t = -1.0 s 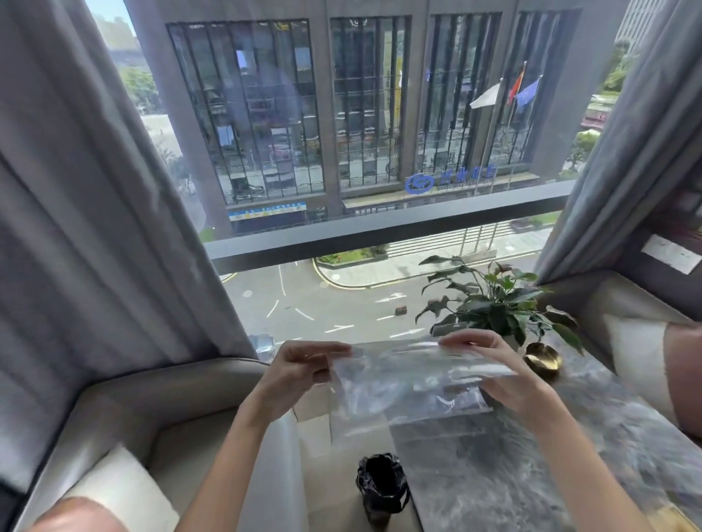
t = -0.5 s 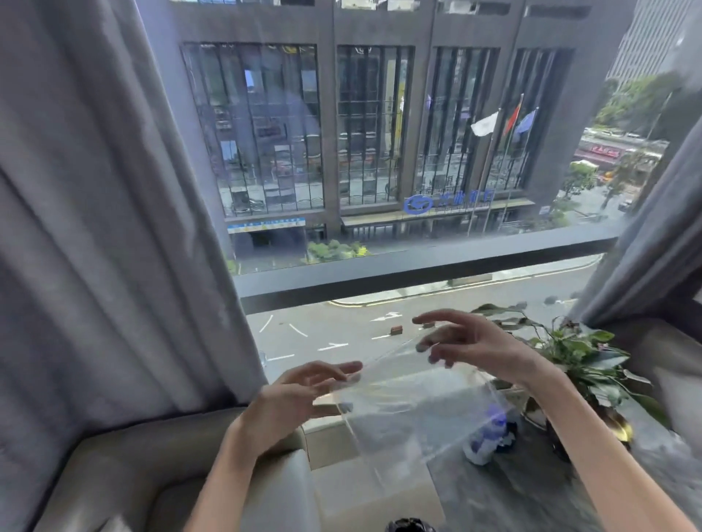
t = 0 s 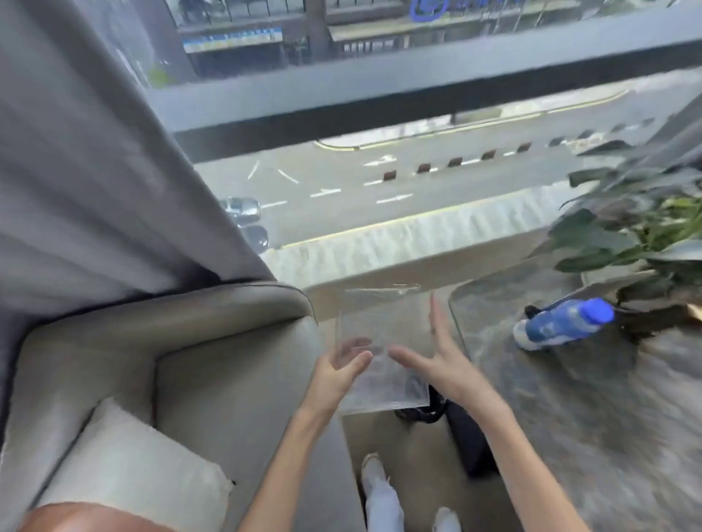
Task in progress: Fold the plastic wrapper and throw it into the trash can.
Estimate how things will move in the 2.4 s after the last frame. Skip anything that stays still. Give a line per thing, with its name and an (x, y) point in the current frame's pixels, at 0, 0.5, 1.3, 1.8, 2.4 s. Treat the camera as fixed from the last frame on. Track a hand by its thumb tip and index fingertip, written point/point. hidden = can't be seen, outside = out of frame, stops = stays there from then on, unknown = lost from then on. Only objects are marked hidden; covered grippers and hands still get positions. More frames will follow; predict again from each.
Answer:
clear plastic wrapper: (383, 349) (416, 396) (419, 408) (418, 390) (419, 389)
left hand: (375, 356)/(373, 345) (408, 395)/(407, 390) (402, 406)/(407, 401) (413, 403)/(403, 384) (412, 404)/(405, 383)
right hand: (389, 346)/(431, 285) (422, 409)/(422, 403) (423, 389)/(419, 395) (425, 383)/(421, 375) (425, 388)/(425, 371)

